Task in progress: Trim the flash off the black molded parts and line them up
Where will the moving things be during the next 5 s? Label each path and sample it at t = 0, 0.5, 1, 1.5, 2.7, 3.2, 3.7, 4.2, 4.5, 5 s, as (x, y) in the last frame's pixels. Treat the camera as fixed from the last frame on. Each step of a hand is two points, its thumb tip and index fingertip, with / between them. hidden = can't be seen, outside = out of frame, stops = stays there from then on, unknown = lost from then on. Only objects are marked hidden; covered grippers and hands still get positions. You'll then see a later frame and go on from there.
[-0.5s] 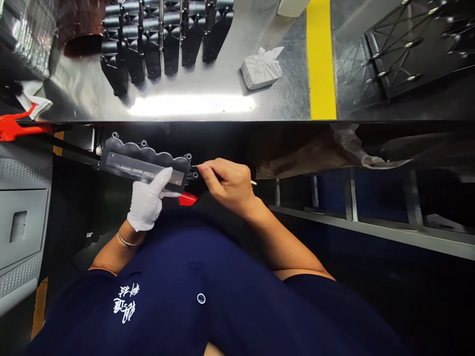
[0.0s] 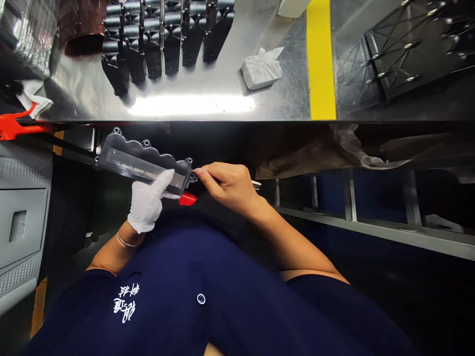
black molded plastic part: (144, 165) (169, 171) (168, 171) (168, 171) (176, 174) (177, 175) (182, 201) (182, 205) (182, 205) (183, 198)
slim trimming knife: (223, 177) (243, 169) (241, 170) (243, 169) (231, 174) (224, 164) (218, 179) (217, 189) (218, 189) (220, 178)
left hand: (174, 171)/(172, 168) (181, 175)/(184, 166) (181, 174)/(186, 169) (182, 174)/(186, 169) (175, 170)/(185, 170) (170, 163)/(172, 172) (184, 177)/(188, 181) (184, 182)/(179, 190) (184, 182)/(180, 190) (182, 177)/(175, 189)
right hand: (196, 172)/(198, 181) (205, 184)/(215, 186) (203, 184)/(215, 188) (204, 184)/(215, 187) (204, 202)/(196, 180) (204, 170)/(197, 157) (199, 180)/(188, 175) (202, 192)/(185, 183) (203, 190)/(186, 184) (206, 173)/(201, 182)

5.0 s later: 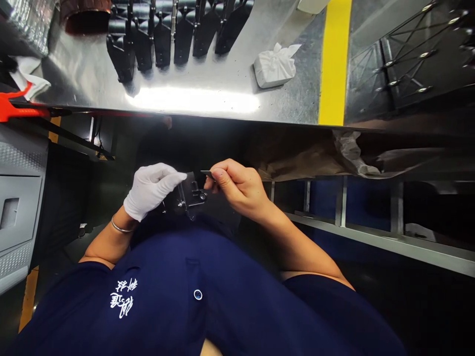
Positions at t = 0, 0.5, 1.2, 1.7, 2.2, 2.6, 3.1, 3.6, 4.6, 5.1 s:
slim trimming knife: (225, 176) (221, 180) (225, 185) (226, 184) (225, 182) (227, 185) (229, 189) (230, 187) (237, 173) (236, 174)
left hand: (186, 173)/(177, 184) (186, 172)/(180, 181) (190, 174)/(180, 186) (191, 172)/(179, 185) (188, 169)/(176, 182) (189, 171)/(177, 184) (192, 176)/(178, 187) (190, 166)/(175, 182) (178, 154)/(177, 173) (178, 153)/(179, 173)
right hand: (211, 170)/(205, 179) (201, 175)/(199, 186) (205, 184)/(204, 193) (207, 184)/(203, 191) (208, 182)/(206, 192) (206, 186)/(207, 196) (201, 214)/(212, 203) (199, 201)/(213, 196) (213, 170)/(210, 175) (210, 169)/(210, 174)

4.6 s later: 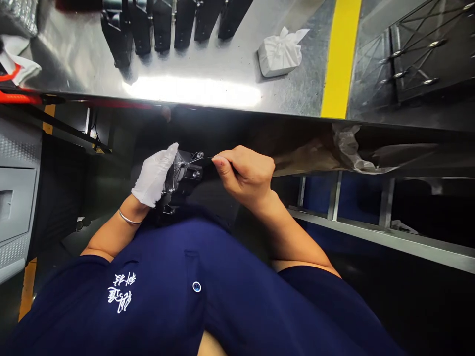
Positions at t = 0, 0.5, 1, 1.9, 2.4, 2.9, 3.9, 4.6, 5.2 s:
black molded plastic part: (180, 180) (182, 179) (180, 179) (186, 174) (181, 151) (205, 95) outside stops
slim trimming knife: (237, 164) (237, 165) (232, 173) (232, 178) (203, 171) hidden hidden hidden (225, 108)
black molded plastic part: (430, 49) (430, 49) (430, 49) (430, 49) (430, 49) (430, 49) hidden (189, 134) (197, 142)
white cloth-wrapped block: (280, 54) (280, 54) (280, 54) (280, 54) (280, 54) (280, 54) (280, 54) (259, 62) (191, 98)
left hand: (177, 145)/(176, 165) (177, 144)/(178, 164) (176, 143)/(174, 165) (180, 144)/(172, 161) (148, 113)/(167, 120) (177, 134)/(177, 139) (231, 126)/(221, 126) (171, 109)/(208, 116) (177, 110)/(204, 109)
right hand: (214, 161)/(210, 166) (210, 160)/(210, 166) (205, 169)/(203, 179) (204, 197)/(209, 188) (188, 174)/(192, 148) unknown

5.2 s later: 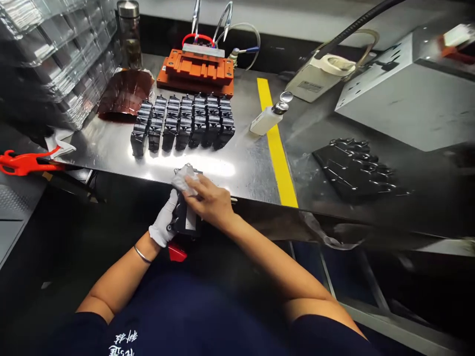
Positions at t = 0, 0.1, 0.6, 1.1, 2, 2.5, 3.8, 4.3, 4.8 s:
slim trimming knife: (212, 195) (217, 189) (219, 184) (221, 185) (223, 187) (236, 183) (233, 199) (234, 191) (230, 191)
black molded plastic part: (187, 206) (188, 202) (180, 197) (176, 192) (184, 203) (185, 202) (182, 201) (181, 200) (179, 198)
white cloth-wrapped block: (186, 180) (198, 170) (191, 166) (242, 155) (243, 168) stops
left hand: (175, 189)/(195, 191) (175, 190)/(197, 194) (168, 188)/(193, 194) (162, 185)/(191, 197) (189, 207)/(183, 189) (190, 207)/(186, 190) (186, 205)/(186, 194) stops
right hand: (191, 184)/(190, 170) (196, 182)/(196, 168) (191, 182)/(192, 166) (234, 162)/(237, 149) (206, 179)/(204, 181) (208, 176)/(209, 179) (206, 196)/(208, 198) (203, 195)/(207, 196) (204, 191)/(206, 193)

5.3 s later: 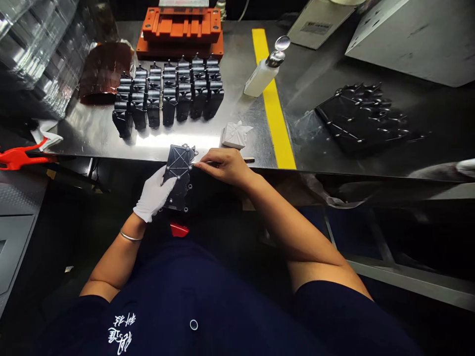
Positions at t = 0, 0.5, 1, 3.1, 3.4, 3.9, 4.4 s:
slim trimming knife: (223, 162) (226, 179) (222, 172) (205, 205) (187, 209) (181, 209) (190, 210)
black molded plastic part: (178, 177) (180, 178) (185, 197) (154, 192) (150, 185) (137, 196) (113, 186)
left hand: (178, 177)/(179, 168) (179, 178)/(179, 168) (182, 203)/(187, 189) (157, 205)/(155, 197) (154, 181)/(155, 180) (161, 190)/(140, 173) (126, 183)/(131, 169)
right hand: (197, 165)/(200, 169) (200, 169)/(202, 174) (199, 174)/(202, 171) (181, 207)/(184, 187) (170, 204)/(176, 187) (176, 203)/(172, 204) (181, 205)/(180, 203)

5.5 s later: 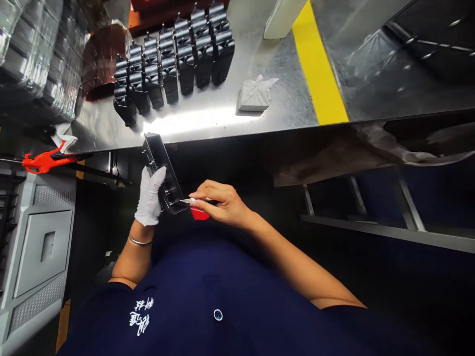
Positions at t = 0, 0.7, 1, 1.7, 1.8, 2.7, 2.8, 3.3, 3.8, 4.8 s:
slim trimming knife: (206, 202) (230, 166) (241, 161) (230, 176) (231, 178) (248, 178) (249, 178) (248, 178) (250, 182) (246, 177)
black molded plastic part: (163, 174) (176, 203) (175, 210) (187, 209) (188, 210) (190, 191) (191, 191) (193, 194) (194, 194) (195, 210)
left hand: (164, 167)/(163, 165) (177, 194)/(183, 195) (181, 205)/(187, 201) (196, 203)/(196, 197) (198, 205)/(197, 199) (190, 206)/(173, 181) (193, 207)/(175, 182) (196, 214)/(180, 184) (200, 215)/(184, 184) (182, 212)/(187, 195)
right hand: (192, 203)/(188, 200) (211, 171)/(208, 167) (216, 180)/(212, 176) (209, 168)/(202, 173) (208, 169)/(201, 174) (204, 197)/(229, 191) (205, 201)/(232, 193) (208, 209)/(233, 193) (209, 205)/(236, 196) (211, 184)/(230, 191)

